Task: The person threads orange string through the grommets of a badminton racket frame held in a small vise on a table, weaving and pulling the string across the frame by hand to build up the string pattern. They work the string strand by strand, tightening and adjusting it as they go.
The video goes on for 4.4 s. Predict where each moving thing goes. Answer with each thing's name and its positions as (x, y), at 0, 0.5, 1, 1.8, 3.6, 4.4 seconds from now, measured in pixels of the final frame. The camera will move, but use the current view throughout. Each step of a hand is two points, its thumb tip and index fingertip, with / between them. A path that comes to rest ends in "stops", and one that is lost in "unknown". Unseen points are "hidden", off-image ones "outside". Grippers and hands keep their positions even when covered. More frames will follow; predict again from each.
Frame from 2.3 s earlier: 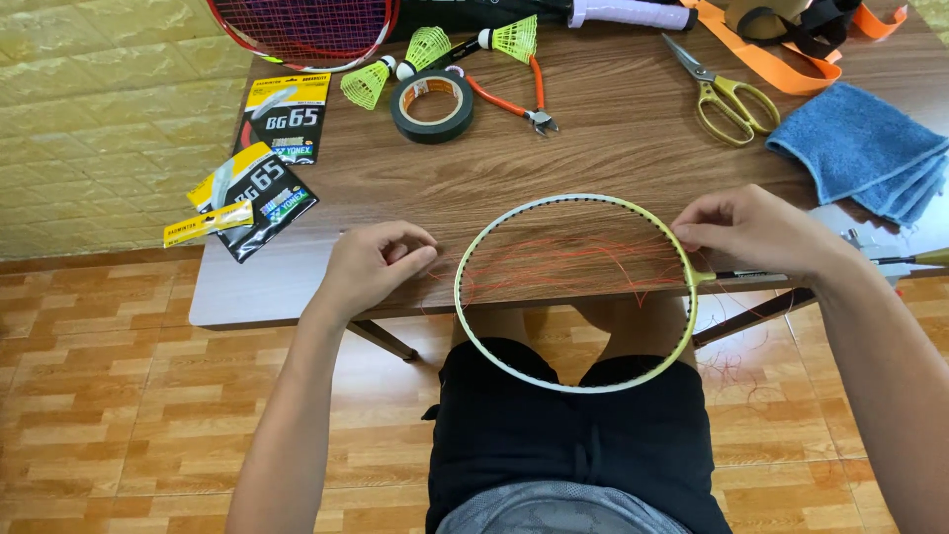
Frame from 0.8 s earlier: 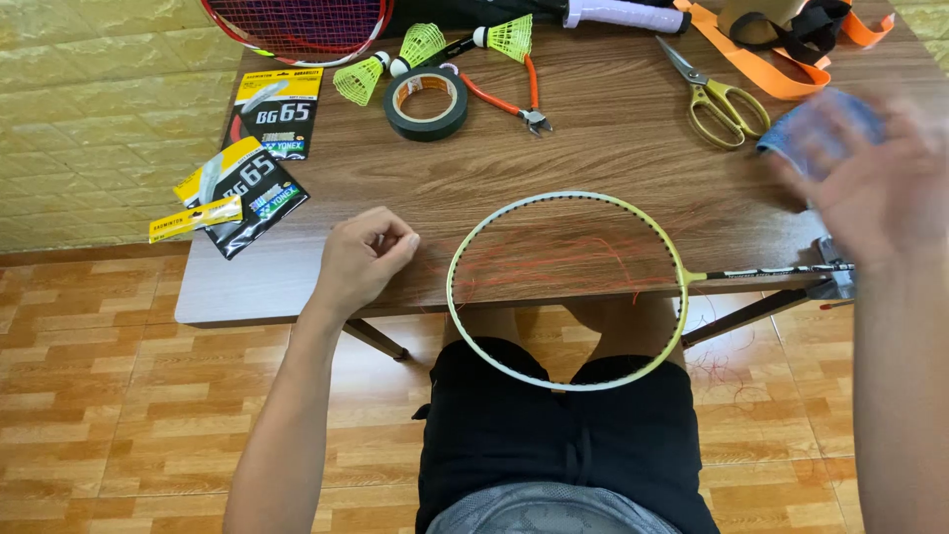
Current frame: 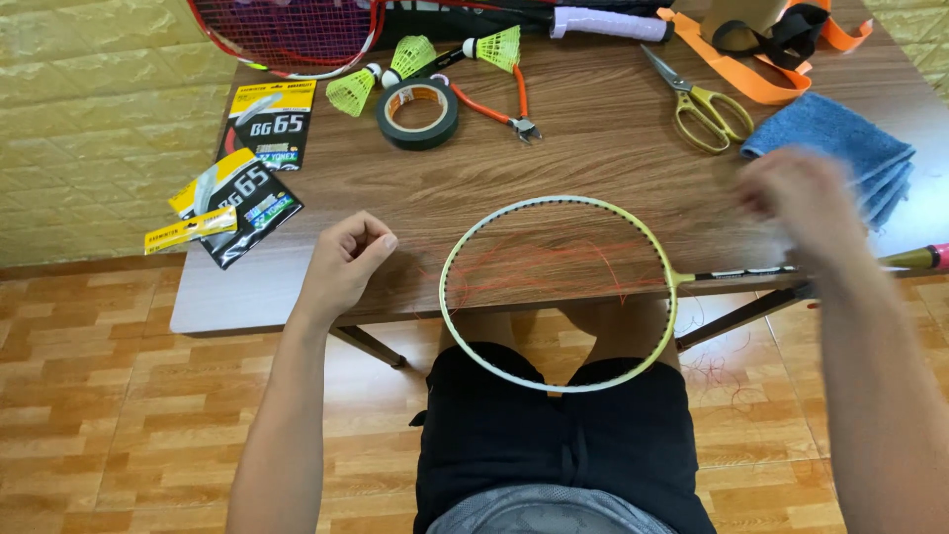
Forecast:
orange badminton string: (546, 270) (545, 271) (543, 270) (546, 269) (549, 272) (523, 273)
left hand: (394, 241)/(391, 247) (372, 228)/(372, 237) (351, 218)/(349, 226) (289, 208)/(297, 216) unknown
right hand: (748, 181)/(742, 188) (654, 243)/(650, 251) (773, 159)/(766, 168) (688, 243)/(691, 257) (694, 240)/(690, 251) (522, 239)/(528, 239)

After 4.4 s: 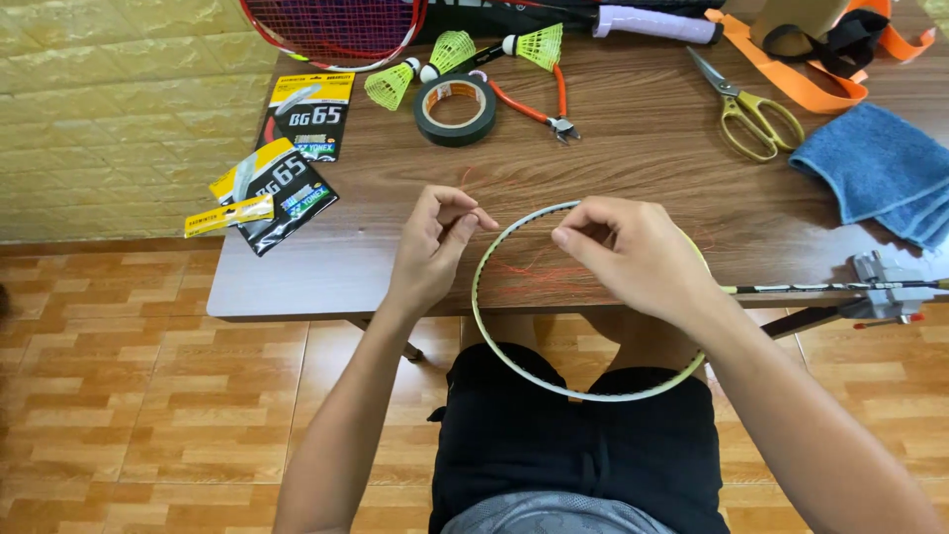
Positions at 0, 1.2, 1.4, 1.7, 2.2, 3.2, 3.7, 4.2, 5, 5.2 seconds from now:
orange badminton string: (555, 274) (608, 269) (621, 266) (561, 275) (543, 275) (532, 283) (525, 285) stops
left hand: (473, 217)/(469, 206) (454, 223)/(477, 219) (422, 195)/(446, 182) (491, 212)/(504, 200) (480, 240)/(478, 235) (482, 239)/(485, 240) stops
right hand: (557, 239)/(563, 239) (461, 257)/(445, 257) (475, 247)/(456, 224) (541, 231)/(532, 225) (537, 254)/(535, 247) (523, 261)/(524, 254) (509, 261)/(501, 248) (505, 268)/(497, 255) stops

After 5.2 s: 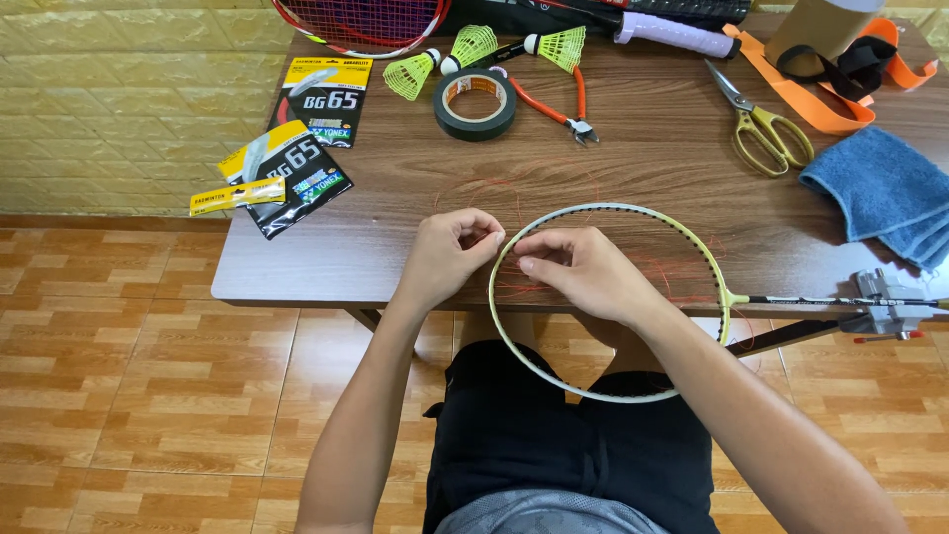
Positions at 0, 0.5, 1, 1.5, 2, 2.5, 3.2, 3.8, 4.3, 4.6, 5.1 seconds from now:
orange badminton string: (540, 288) (538, 288) (537, 288) (538, 289) (536, 288) (537, 288) (535, 288) (534, 289) (538, 286) (538, 286) (598, 277)
left hand: (500, 235)/(500, 237) (502, 234)/(502, 236) (501, 234)/(502, 236) (501, 236)/(502, 237) (500, 233)/(504, 235) (498, 233)/(502, 236) (499, 234)/(502, 237) (498, 233)/(500, 235) (499, 235)/(505, 236) (506, 236)/(509, 241) (590, 237)/(580, 223)
right hand: (523, 265)/(515, 252) (522, 265)/(514, 253) (521, 265)/(514, 252) (521, 265)/(515, 252) (520, 267)/(513, 253) (520, 266)/(512, 252) (520, 266)/(512, 253) (518, 266)/(511, 254) (521, 261)/(512, 249) (520, 253)/(518, 249) (638, 249)/(633, 244)

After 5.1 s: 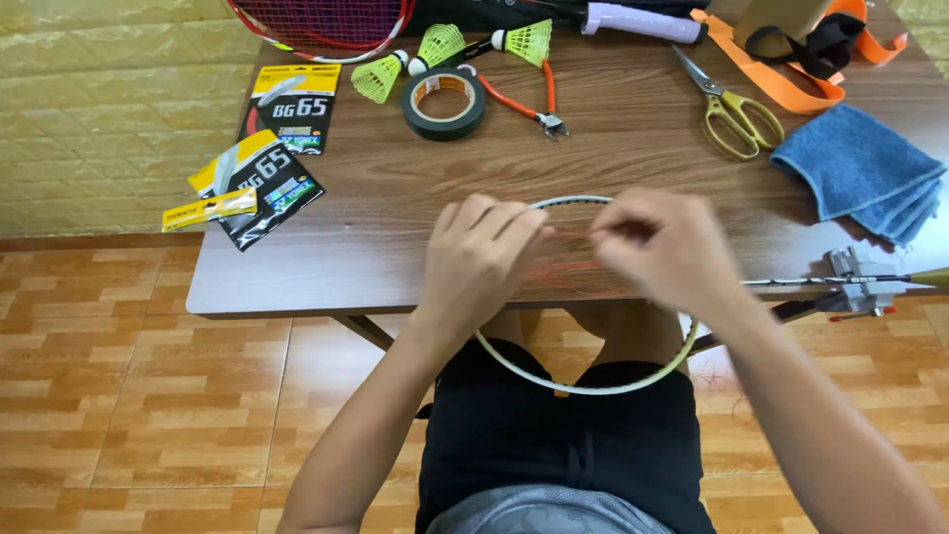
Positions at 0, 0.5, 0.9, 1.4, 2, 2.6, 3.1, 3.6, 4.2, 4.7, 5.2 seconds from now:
orange badminton string: (564, 273) (633, 282) (629, 279) (628, 279) (628, 282) (631, 279) (633, 280) (633, 281) (636, 280) (633, 280) (617, 270)
left hand: (551, 234)/(541, 220) (666, 230)/(661, 226) (644, 239)/(635, 238) (645, 235)/(629, 233) (665, 232)/(656, 227) (655, 231)/(644, 230) (648, 236)/(636, 236) (654, 235)/(644, 238) (670, 233)/(651, 227) (667, 235)/(649, 230) (650, 225)/(642, 213)
right hand: (602, 243)/(598, 238) (709, 227)/(703, 225) (706, 215)/(699, 214) (691, 229)/(687, 219) (676, 215)/(669, 219) (725, 256)/(710, 231) (717, 248)/(701, 232) (714, 247)/(700, 232) (680, 220)/(684, 214) (713, 168)/(704, 174) (679, 203)/(668, 195)

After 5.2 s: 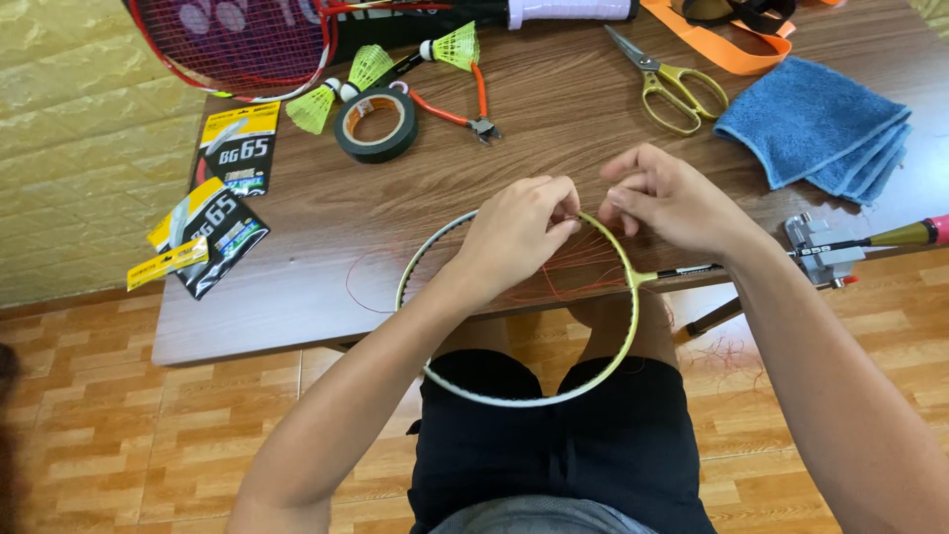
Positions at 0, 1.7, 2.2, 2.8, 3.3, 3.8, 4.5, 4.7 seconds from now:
orange badminton string: (555, 274) (524, 281) (520, 318) (532, 255) (529, 267) (525, 264) (525, 269) (523, 274)
right hand: (613, 193)/(603, 184) (602, 215)/(604, 214) (593, 215)/(594, 216) (598, 221)/(588, 219) (597, 213)/(597, 191) (596, 219)/(600, 195) (594, 225)/(597, 214) (592, 223)/(590, 215)

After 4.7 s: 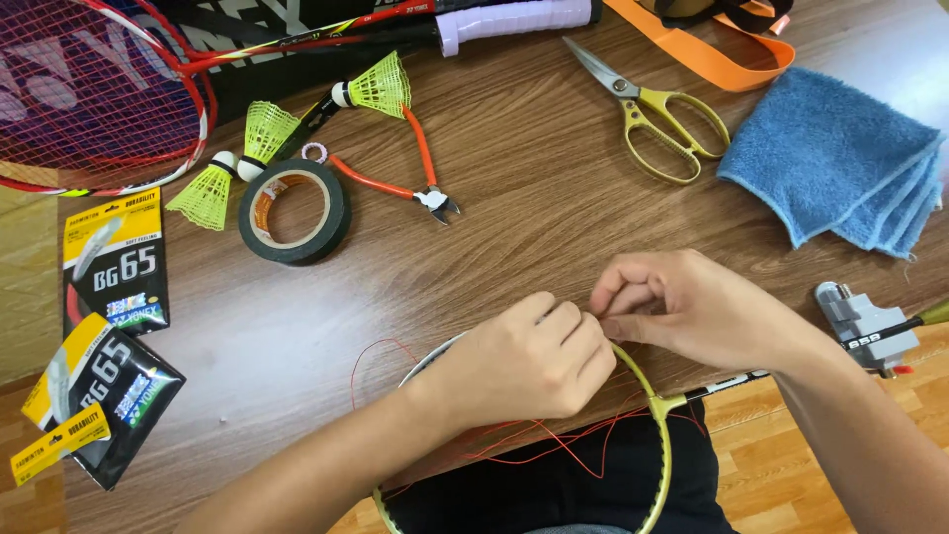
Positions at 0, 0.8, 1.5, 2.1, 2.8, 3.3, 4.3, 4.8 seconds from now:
orange badminton string: (522, 429) (526, 423) (467, 443) (426, 460) (421, 464) (428, 467) (416, 463) (410, 463)
left hand: (586, 358)/(582, 346) (580, 363)/(575, 352) (398, 368)/(392, 354) (386, 405)/(384, 407) (373, 420)/(383, 418) (379, 419)/(385, 416) (365, 424)/(379, 418) (365, 424)/(379, 420)
right hand: (600, 333)/(593, 313) (621, 292)/(598, 266) (430, 373)/(430, 361) (423, 428)/(433, 416) (412, 427)/(424, 417) (408, 428)/(430, 421) stops

